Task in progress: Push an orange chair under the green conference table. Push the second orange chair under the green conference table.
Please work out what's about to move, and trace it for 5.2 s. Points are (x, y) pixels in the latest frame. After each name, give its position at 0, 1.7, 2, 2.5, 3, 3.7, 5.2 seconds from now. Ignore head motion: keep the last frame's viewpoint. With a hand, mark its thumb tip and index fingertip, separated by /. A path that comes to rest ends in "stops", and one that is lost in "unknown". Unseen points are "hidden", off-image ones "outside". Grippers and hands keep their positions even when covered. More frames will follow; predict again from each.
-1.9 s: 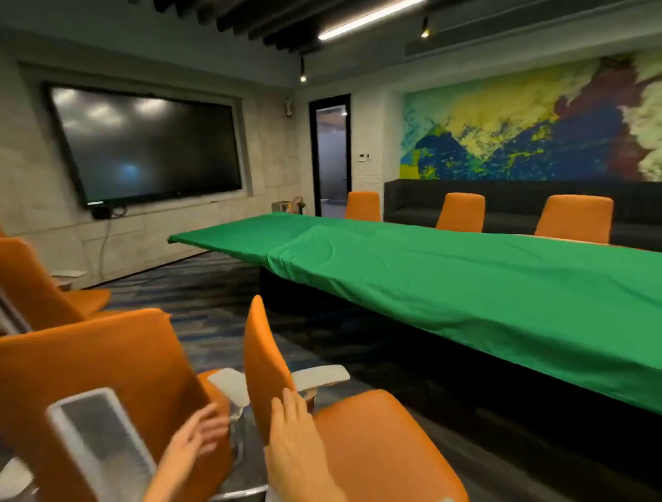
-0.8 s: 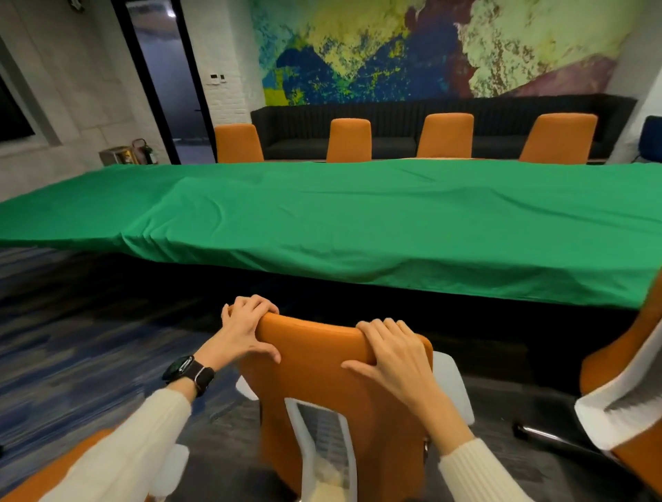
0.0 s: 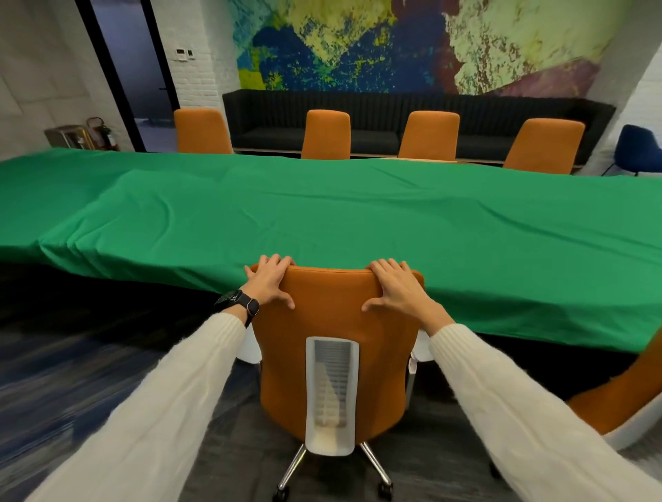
orange office chair: (333, 357) (283, 370) stops
orange office chair: outside outside outside outside outside outside (120, 281)
right hand: (358, 310)/(369, 273) (137, 484)/(115, 437) unknown

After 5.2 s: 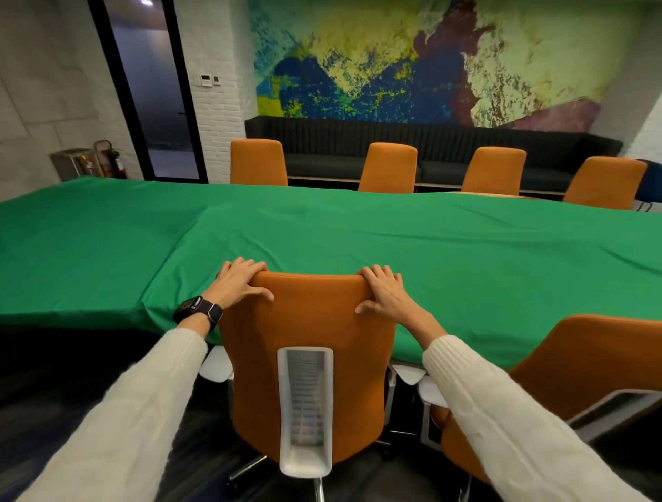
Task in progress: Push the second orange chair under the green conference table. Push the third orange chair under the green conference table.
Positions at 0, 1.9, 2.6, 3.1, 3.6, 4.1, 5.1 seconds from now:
orange office chair: (308, 367) hidden hidden hidden (273, 350) stops

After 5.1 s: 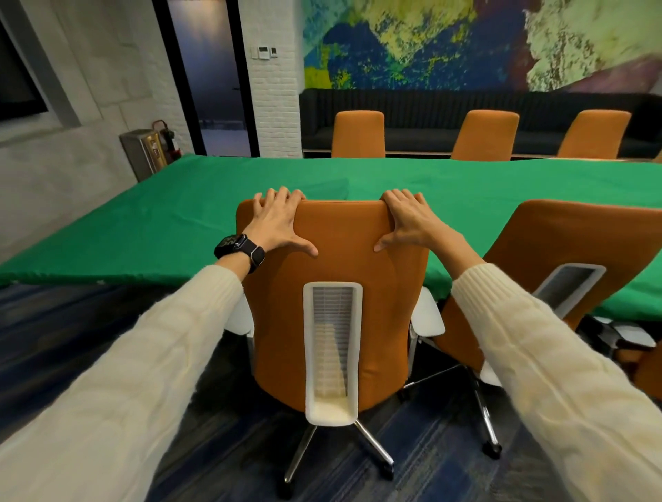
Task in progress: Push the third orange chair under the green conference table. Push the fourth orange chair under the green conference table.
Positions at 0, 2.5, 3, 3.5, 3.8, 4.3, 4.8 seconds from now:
orange office chair: (331, 305) hidden hidden (360, 264) stops

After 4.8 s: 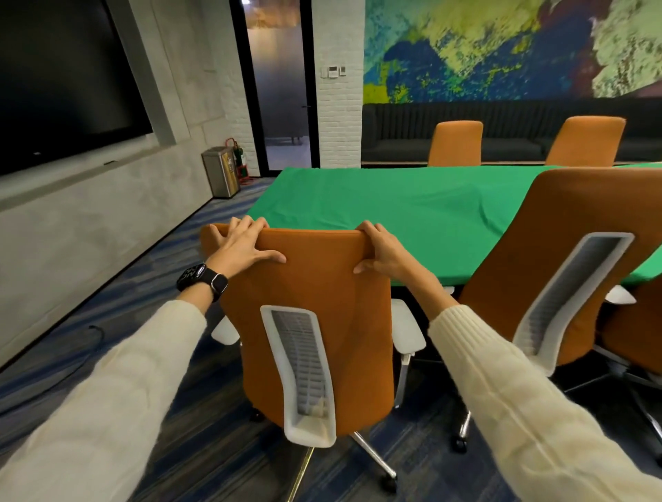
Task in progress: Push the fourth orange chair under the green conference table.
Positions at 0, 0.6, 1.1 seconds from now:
orange office chair: (316, 331) (333, 261) (338, 252)
left hand: (285, 256)/(268, 231) (317, 207)/(298, 190) (328, 198)/(307, 181)
right hand: (355, 274)/(358, 237) (369, 217)/(369, 192) (374, 206)/(374, 183)

